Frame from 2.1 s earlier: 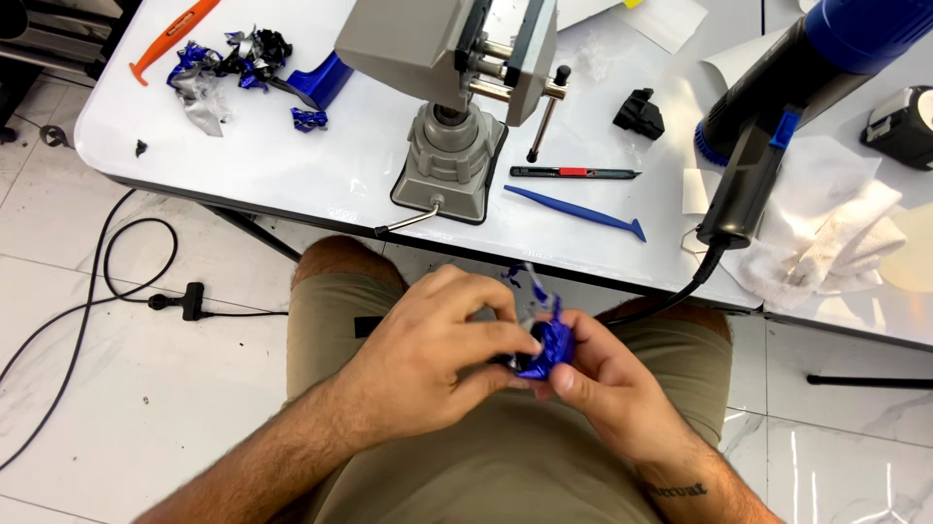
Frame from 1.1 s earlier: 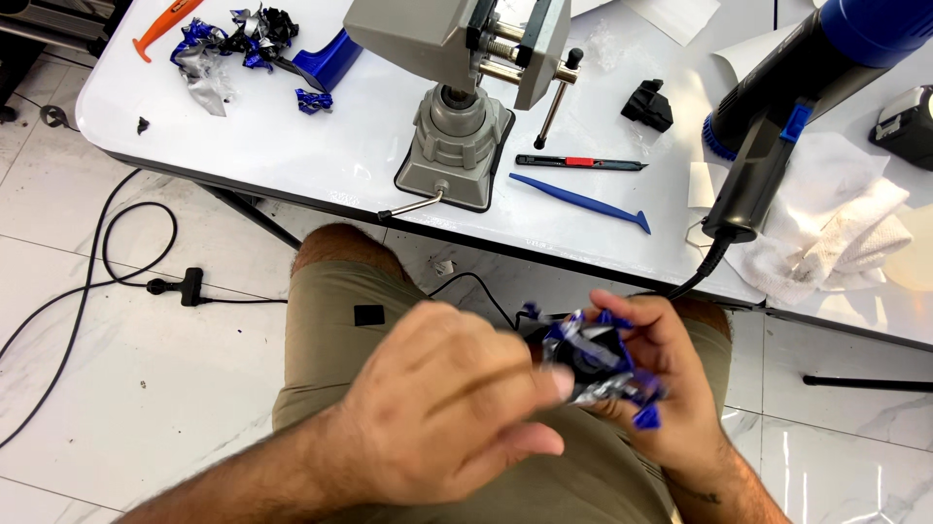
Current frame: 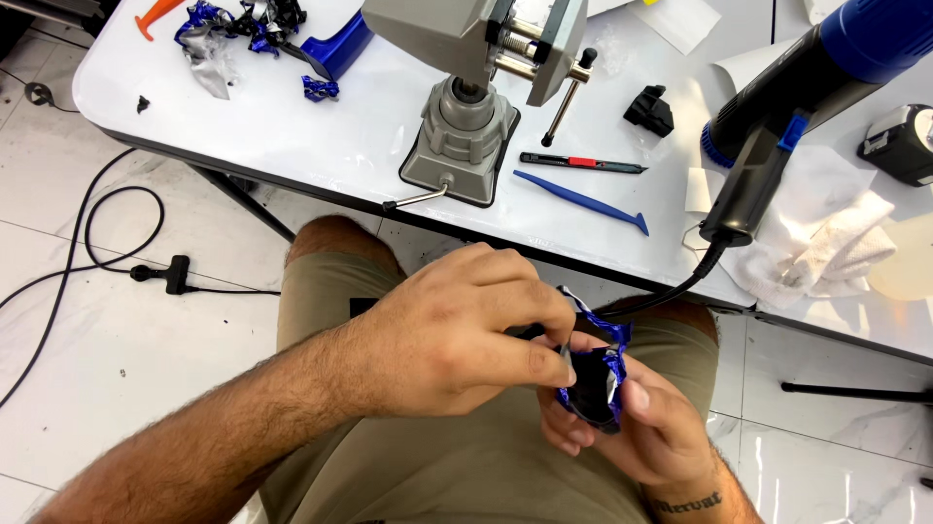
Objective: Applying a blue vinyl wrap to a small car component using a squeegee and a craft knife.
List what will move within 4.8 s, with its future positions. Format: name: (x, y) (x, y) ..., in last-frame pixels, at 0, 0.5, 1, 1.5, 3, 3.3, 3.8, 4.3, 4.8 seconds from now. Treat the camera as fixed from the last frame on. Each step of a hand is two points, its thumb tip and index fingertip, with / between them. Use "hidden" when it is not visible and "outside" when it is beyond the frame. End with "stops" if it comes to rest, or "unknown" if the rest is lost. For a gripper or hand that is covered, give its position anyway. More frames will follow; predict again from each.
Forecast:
small black car part covered in blue vinyl: (592, 384) (580, 395) (579, 389) (578, 353) (569, 331) (598, 321) outside outside outside
left hand: (541, 337)/(560, 374) (549, 361)/(541, 371) (548, 367)/(570, 364) (544, 313)/(549, 312) (552, 334)/(543, 341) (563, 331)/(571, 333) outside outside outside
right hand: (623, 390)/(564, 344) (620, 410)/(550, 356) (613, 363)/(523, 394) (614, 333)/(532, 360) (595, 323)/(544, 344) (627, 328)/(574, 328) outside outside outside

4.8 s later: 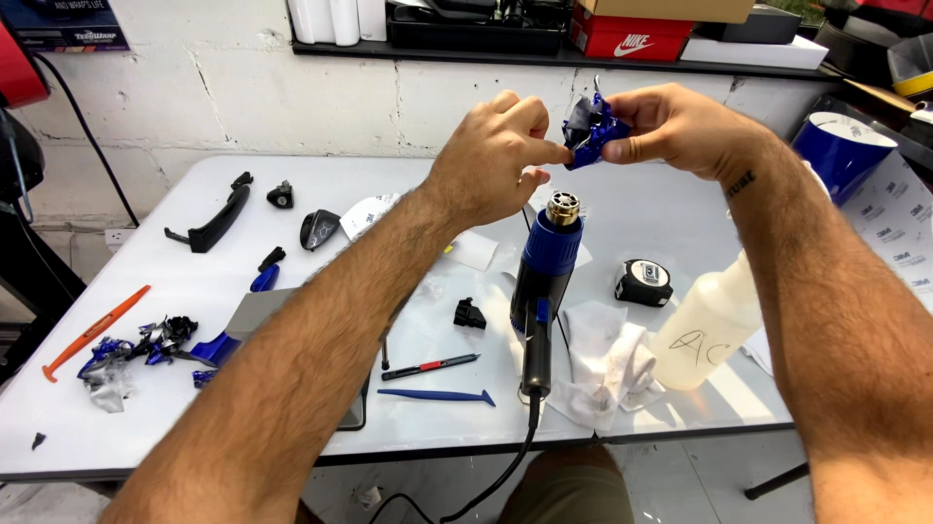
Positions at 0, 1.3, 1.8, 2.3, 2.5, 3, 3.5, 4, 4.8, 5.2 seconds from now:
small black car part covered in blue vinyl: (590, 134) (439, 366) (452, 367) (451, 376) (448, 379) (437, 385) (429, 386) (426, 390) (424, 402) (411, 409)
left hand: (546, 178)/(569, 162) (421, 370)/(404, 370) (439, 355)/(420, 355) (448, 354)/(430, 354) (447, 359)/(429, 361) (420, 376)/(415, 384) (411, 392)/(415, 379) (418, 401)/(419, 388) (362, 377)/(383, 363) (387, 421)/(397, 414)
right hand: (605, 160)/(577, 128) (481, 333)/(443, 376) (490, 337)/(455, 375) (493, 340)/(446, 375) (490, 344)/(438, 377) (495, 358)/(435, 400) (480, 360)/(430, 424) (474, 367)/(412, 414) (458, 376)/(386, 421) (469, 384)/(392, 453)

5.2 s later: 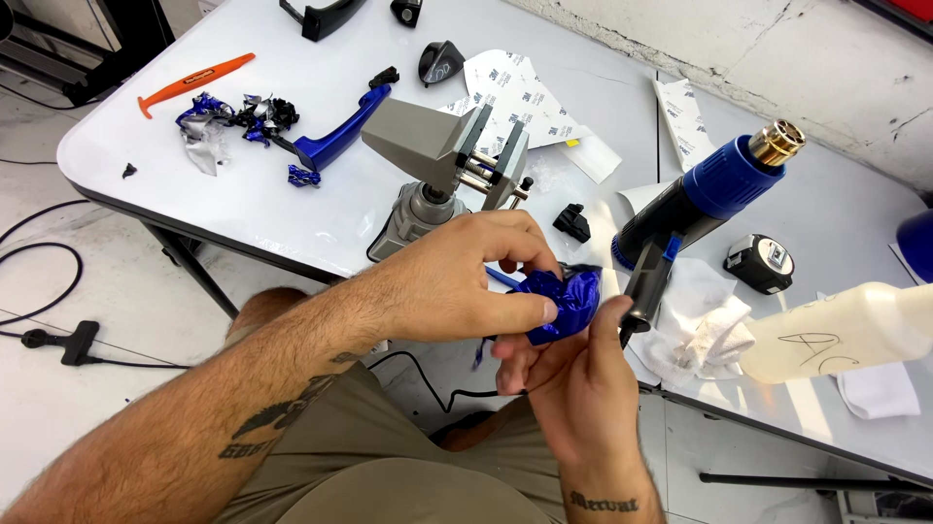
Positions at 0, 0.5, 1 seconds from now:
right hand: (625, 303)/(514, 337) (603, 322)/(556, 312) (586, 327)/(561, 329)

